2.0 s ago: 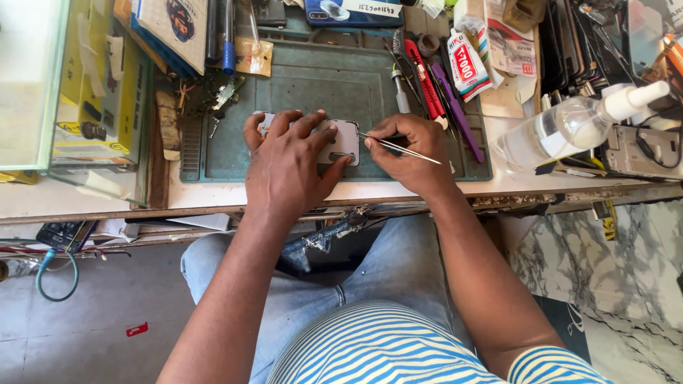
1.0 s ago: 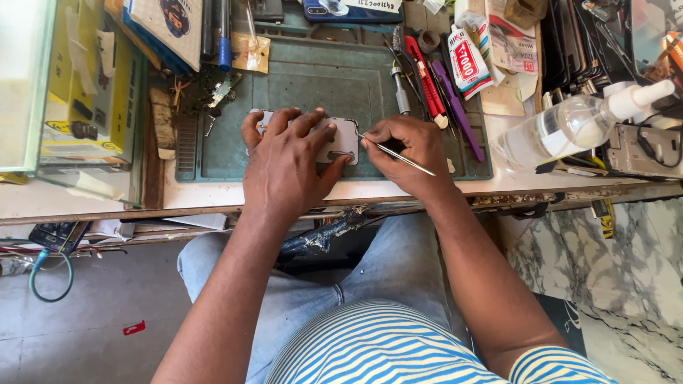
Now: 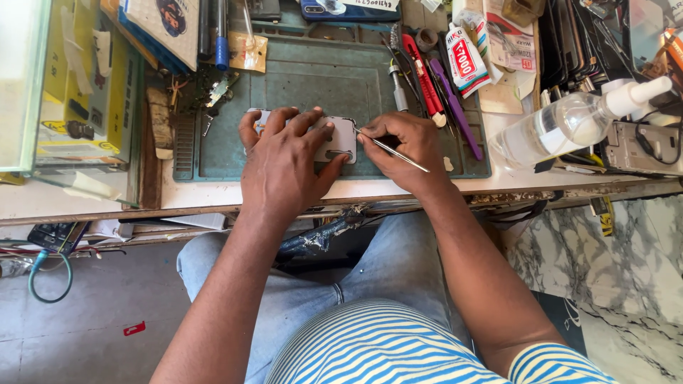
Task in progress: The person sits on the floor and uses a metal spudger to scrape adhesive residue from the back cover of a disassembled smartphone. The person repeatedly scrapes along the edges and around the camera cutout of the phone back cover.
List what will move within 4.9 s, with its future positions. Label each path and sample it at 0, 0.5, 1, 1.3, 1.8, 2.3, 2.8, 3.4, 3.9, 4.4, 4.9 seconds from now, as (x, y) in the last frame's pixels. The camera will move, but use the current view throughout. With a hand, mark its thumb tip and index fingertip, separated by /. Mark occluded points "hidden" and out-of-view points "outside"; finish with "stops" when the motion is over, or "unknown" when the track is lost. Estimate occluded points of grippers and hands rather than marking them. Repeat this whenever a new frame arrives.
silver metal tweezers: (393, 151) (398, 150) (393, 149) (396, 148) (392, 148) (437, 136) (398, 166) (409, 168) (427, 142) (392, 147) (397, 151)
left hand: (343, 159)/(327, 132) (342, 158)/(327, 131) (342, 158)/(326, 131) (342, 158)/(326, 131) (341, 158)/(327, 132) (341, 159)/(327, 132) (341, 163)/(339, 148) (357, 195)/(340, 186) (348, 178)/(338, 178) (365, 200)/(347, 129) (366, 209)/(346, 145)
right hand: (361, 138)/(370, 135) (362, 138)/(369, 136) (360, 138)/(370, 134) (360, 137)/(369, 134) (364, 133)/(371, 130) (412, 108)/(420, 107) (357, 165)/(368, 156) (373, 185)/(378, 176) (401, 145)/(402, 142) (365, 135)/(371, 123) (365, 139)/(373, 135)

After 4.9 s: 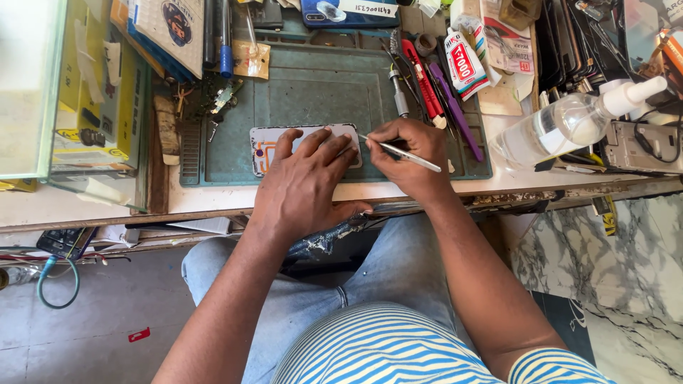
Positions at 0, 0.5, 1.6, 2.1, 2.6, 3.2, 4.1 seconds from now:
silver metal tweezers: (400, 153) (387, 155) (392, 160) (393, 159) (389, 159) (386, 153) (388, 150)

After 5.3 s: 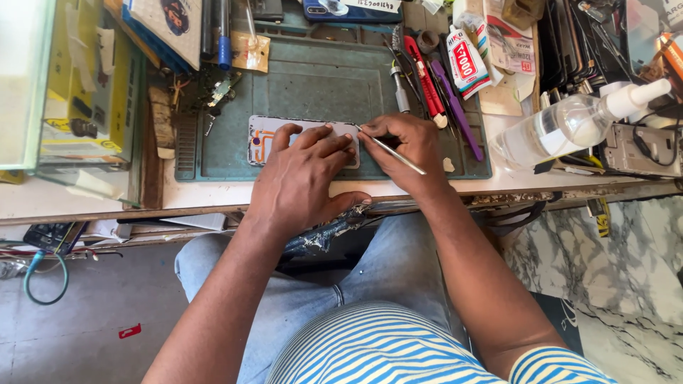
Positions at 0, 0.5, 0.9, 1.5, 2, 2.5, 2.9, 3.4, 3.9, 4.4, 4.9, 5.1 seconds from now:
gray phone back cover: (304, 143) (304, 143) (304, 144) (304, 143) (305, 143) (305, 144) (305, 143) (303, 142) (303, 142) (304, 143) (321, 127) (321, 127)
silver metal tweezers: (392, 151) (391, 153) (390, 152) (394, 149) (390, 150) (411, 147) (452, 138) (401, 170) (429, 142) (373, 158) (421, 159) (404, 139)
left hand: (366, 203)/(348, 161) (367, 202)/(348, 160) (366, 203)/(350, 160) (366, 203)/(348, 160) (364, 201)/(348, 160) (364, 201)/(347, 155) (363, 200)/(346, 160) (345, 175)/(343, 162) (358, 204)/(344, 184) (346, 167)/(324, 153) (357, 188)/(342, 141) (359, 178)/(343, 137)
right hand: (363, 134)/(370, 129) (363, 134)/(370, 129) (364, 133)/(372, 128) (364, 135)/(372, 129) (366, 133)/(371, 128) (384, 125)/(388, 120) (427, 114)/(437, 110) (363, 177)/(371, 168) (399, 134)/(400, 135) (351, 147)/(349, 132) (396, 125)/(372, 121) (381, 125)/(384, 105)

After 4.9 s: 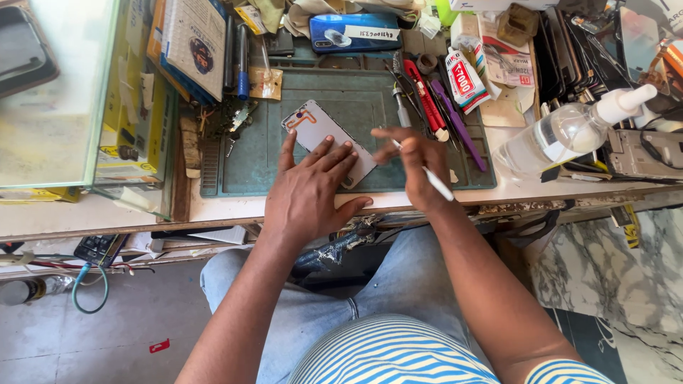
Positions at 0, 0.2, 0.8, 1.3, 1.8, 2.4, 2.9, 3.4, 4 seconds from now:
silver metal tweezers: (424, 170) (409, 152) (402, 162) (402, 163) (399, 162) (402, 159) (399, 157) (395, 159) (404, 150)
right hand: (398, 139)/(376, 137) (385, 140)/(388, 121) (375, 156)/(379, 148) (374, 159)/(379, 155) (371, 157)/(374, 155) (373, 156)/(380, 157) (371, 152)/(375, 150) (367, 153)/(373, 151) (372, 143)/(373, 136)

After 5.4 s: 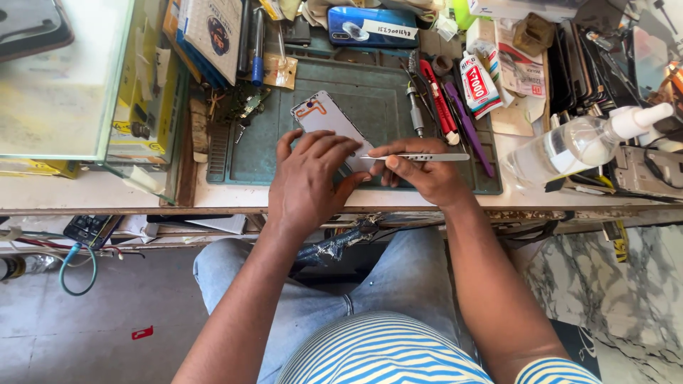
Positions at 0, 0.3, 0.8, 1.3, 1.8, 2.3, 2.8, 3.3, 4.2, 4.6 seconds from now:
silver metal tweezers: (416, 158) (414, 160) (417, 148) (414, 153) (417, 156) (413, 156) (414, 155) (404, 156) (399, 157) (411, 138)
left hand: (361, 176)/(355, 147) (359, 177)/(358, 168) (374, 191)/(360, 158) (373, 194)/(360, 160) stops
right hand: (390, 160)/(373, 155) (392, 168)/(380, 165) (385, 148)/(389, 136) (384, 150)/(388, 145) (383, 152)/(390, 149) (381, 152)/(387, 148) (381, 151)/(388, 147) (376, 148)/(379, 141) (372, 148)/(376, 141) (375, 140)/(379, 136)

